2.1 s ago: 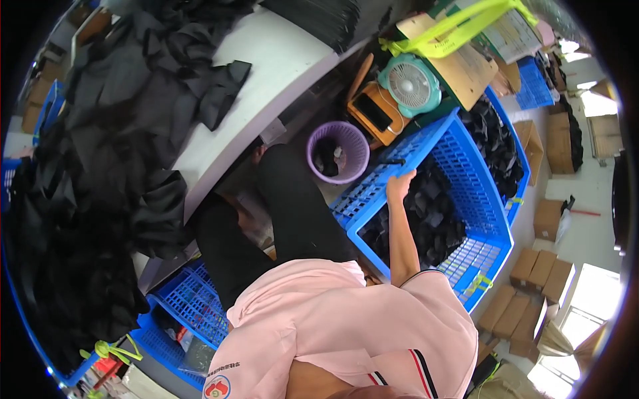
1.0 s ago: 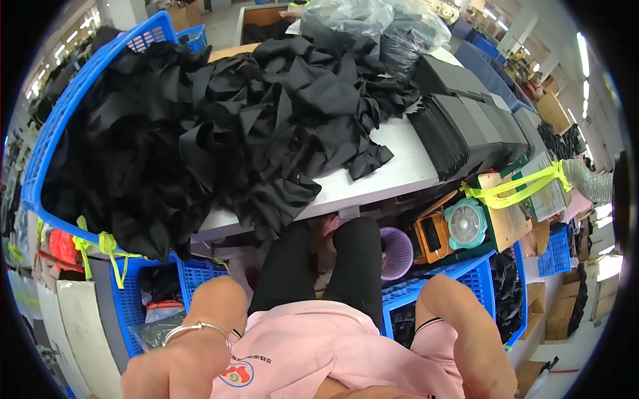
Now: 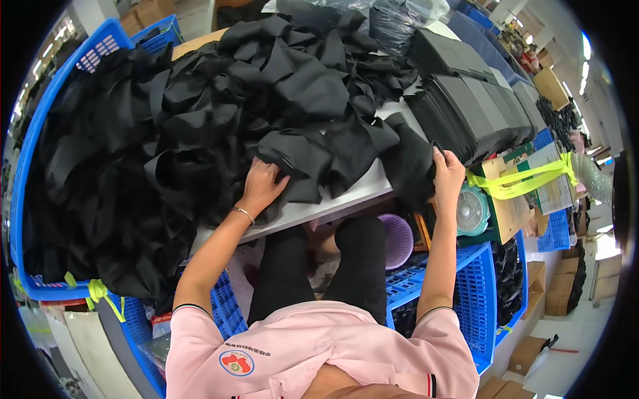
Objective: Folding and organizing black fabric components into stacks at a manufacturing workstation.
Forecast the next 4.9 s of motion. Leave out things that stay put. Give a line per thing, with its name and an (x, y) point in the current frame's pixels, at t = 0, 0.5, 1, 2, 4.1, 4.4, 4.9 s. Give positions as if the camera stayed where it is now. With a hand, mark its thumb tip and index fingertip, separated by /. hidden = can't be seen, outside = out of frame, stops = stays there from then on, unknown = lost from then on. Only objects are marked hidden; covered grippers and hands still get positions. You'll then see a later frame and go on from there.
black fabric bag with strap: (409, 165) (319, 214) (329, 177) (362, 140) (388, 256) (376, 258) (371, 303)
left hand: (287, 181)/(282, 166) (332, 185)/(311, 147) (338, 150)/(327, 153) (298, 77)/(288, 78) (397, 321)/(398, 317) (368, 256)/(372, 256) (358, 324)/(361, 324)
right hand: (433, 150)/(431, 157) (338, 176)/(340, 166) (347, 163)/(341, 163) (363, 155)/(373, 149) (395, 186)/(390, 177) (351, 209)/(342, 201) (361, 266)/(363, 264)

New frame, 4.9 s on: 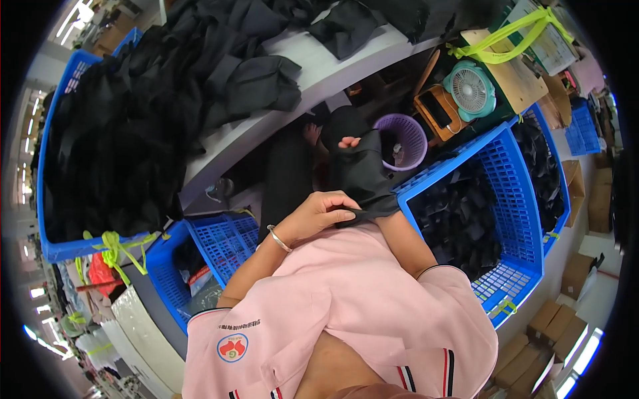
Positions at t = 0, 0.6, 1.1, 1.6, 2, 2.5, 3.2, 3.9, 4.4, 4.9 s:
black fabric bag with strap: (359, 180) (258, 119) (327, 158) (338, 171) (347, 159) (286, 146) (276, 178) (267, 171) (274, 140) (272, 148)
left hand: (351, 208)/(355, 208) (229, 78)/(235, 76) (321, 141)/(316, 139) (314, 159)/(329, 159) (358, 150)/(372, 149) (306, 140)/(323, 134) (267, 182)/(286, 172) (253, 180)/(275, 167) (263, 149)/(280, 132) (251, 160)/(265, 147)
right hand: (343, 146)/(346, 145) (285, 189)/(288, 185) (333, 141)/(327, 126) (304, 132)/(306, 142) (330, 182)/(329, 180) (340, 117)/(339, 109) (303, 167)/(297, 170) (297, 159)/(307, 163) (332, 104)/(328, 84) (323, 126)/(325, 123)

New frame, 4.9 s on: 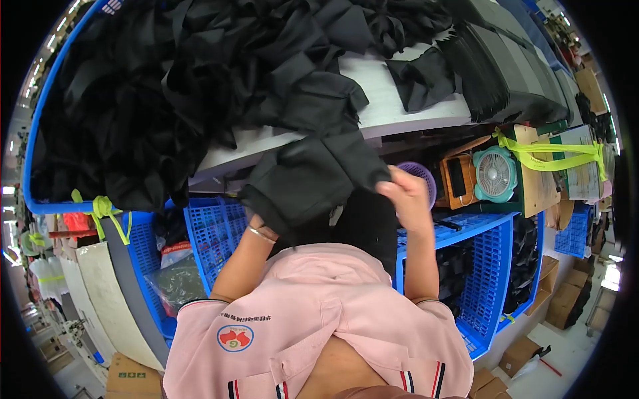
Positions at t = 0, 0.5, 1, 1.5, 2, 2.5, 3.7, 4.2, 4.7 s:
black fabric bag with strap: (315, 180) (352, 99) (373, 103) (345, 90) (356, 92) (350, 88) (330, 109) stops
flat dark gray insert panel: hidden hidden hidden hidden hidden (495, 52) (479, 55) (482, 56) (487, 46)
left hand: (283, 176)/(300, 166) (342, 128)/(348, 124) (368, 120)/(368, 104) (357, 113)/(351, 107) (345, 98)/(342, 90) (342, 104)/(344, 93) (362, 173)/(362, 157) (358, 189)/(361, 179) (370, 191)/(375, 179)
right hand: (375, 185)/(378, 181) (428, 86)/(444, 74) (371, 134)/(376, 124) (349, 115)/(353, 103) (385, 109)/(388, 99) (456, 74)/(470, 63) (483, 81)/(487, 78) (484, 86)/(490, 82) (495, 86)/(496, 79)

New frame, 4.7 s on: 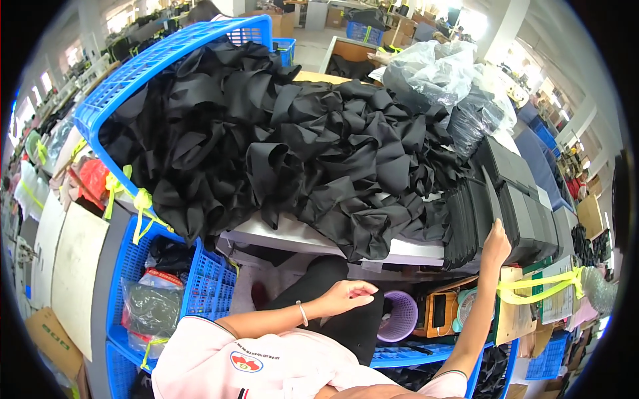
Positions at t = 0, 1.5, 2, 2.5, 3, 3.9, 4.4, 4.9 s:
black fabric bag with strap: (359, 227) (363, 219) (383, 226) (389, 230) (389, 230) (384, 245) (395, 256) (401, 246)
flat dark gray insert panel: (492, 198) (400, 232) (418, 247) (386, 270) (403, 270) (374, 292) hidden hidden
left hand: (369, 299)/(376, 291) (365, 220)/(367, 214) (373, 215)/(372, 212) (390, 242)/(394, 238) (383, 245)/(388, 237) (387, 273)/(393, 270) (381, 303)/(385, 293) (371, 288)/(379, 287)
right hand: (491, 230)/(493, 225) (395, 252)/(393, 244) (404, 280)/(404, 267) (371, 318)/(376, 296) (397, 316)/(411, 290) (368, 307)/(378, 284) (384, 285)/(387, 279) (389, 277)/(395, 266)

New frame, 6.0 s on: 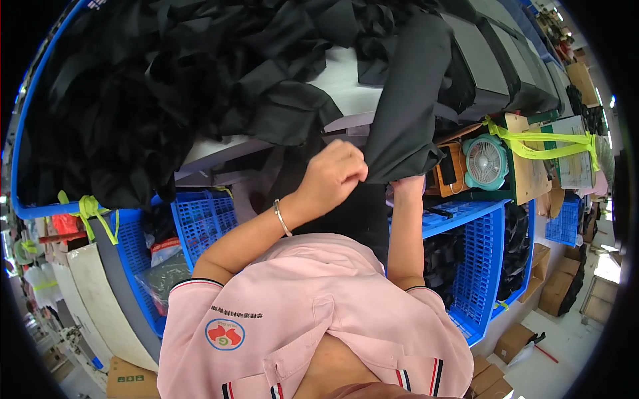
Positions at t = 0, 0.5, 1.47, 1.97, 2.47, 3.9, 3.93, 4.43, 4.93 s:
black fabric bag with strap: (407, 105) (404, 99) (398, 96) (391, 97) (372, 99) (361, 127) (356, 128) (354, 167) (341, 185)
left hand: (352, 172)/(359, 171) (369, 169)/(359, 160) (355, 150)/(363, 129) (348, 157)/(359, 127) (319, 147)/(323, 129) (316, 152)/(315, 146) (316, 147)/(317, 140) (320, 172)/(320, 140) (298, 178)/(319, 160)
right hand: (406, 137)/(402, 124) (416, 122)/(403, 107) (406, 121)/(394, 109) (405, 121)/(389, 107) (374, 131)/(375, 117) (338, 174)/(340, 158) (336, 180)/(337, 163) (389, 167)/(384, 164) (375, 176)/(366, 167)

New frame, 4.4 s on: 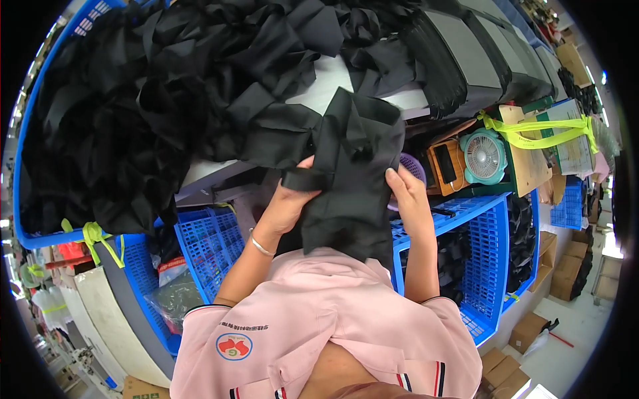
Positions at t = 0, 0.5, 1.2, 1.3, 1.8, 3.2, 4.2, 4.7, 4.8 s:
black fabric bag with strap: (351, 178) (340, 198) (334, 197) (329, 198) (324, 176) (339, 173) (334, 170) (407, 201) (445, 231)
left hand: (319, 186)/(316, 152) (297, 194)/(316, 173) (324, 190)/(328, 187) (323, 191)/(327, 185) (312, 177)/(316, 170) (326, 159)/(332, 162) (328, 191)/(328, 175) (358, 201)/(358, 176) (354, 200)/(355, 178)
right hand: (387, 176)/(382, 172) (374, 185)/(364, 177) (351, 192)/(350, 178) (348, 199)/(344, 192) (364, 181)/(381, 159) (426, 149)/(422, 145) (365, 187)/(367, 175) (421, 234)/(420, 226) (442, 257)/(443, 250)

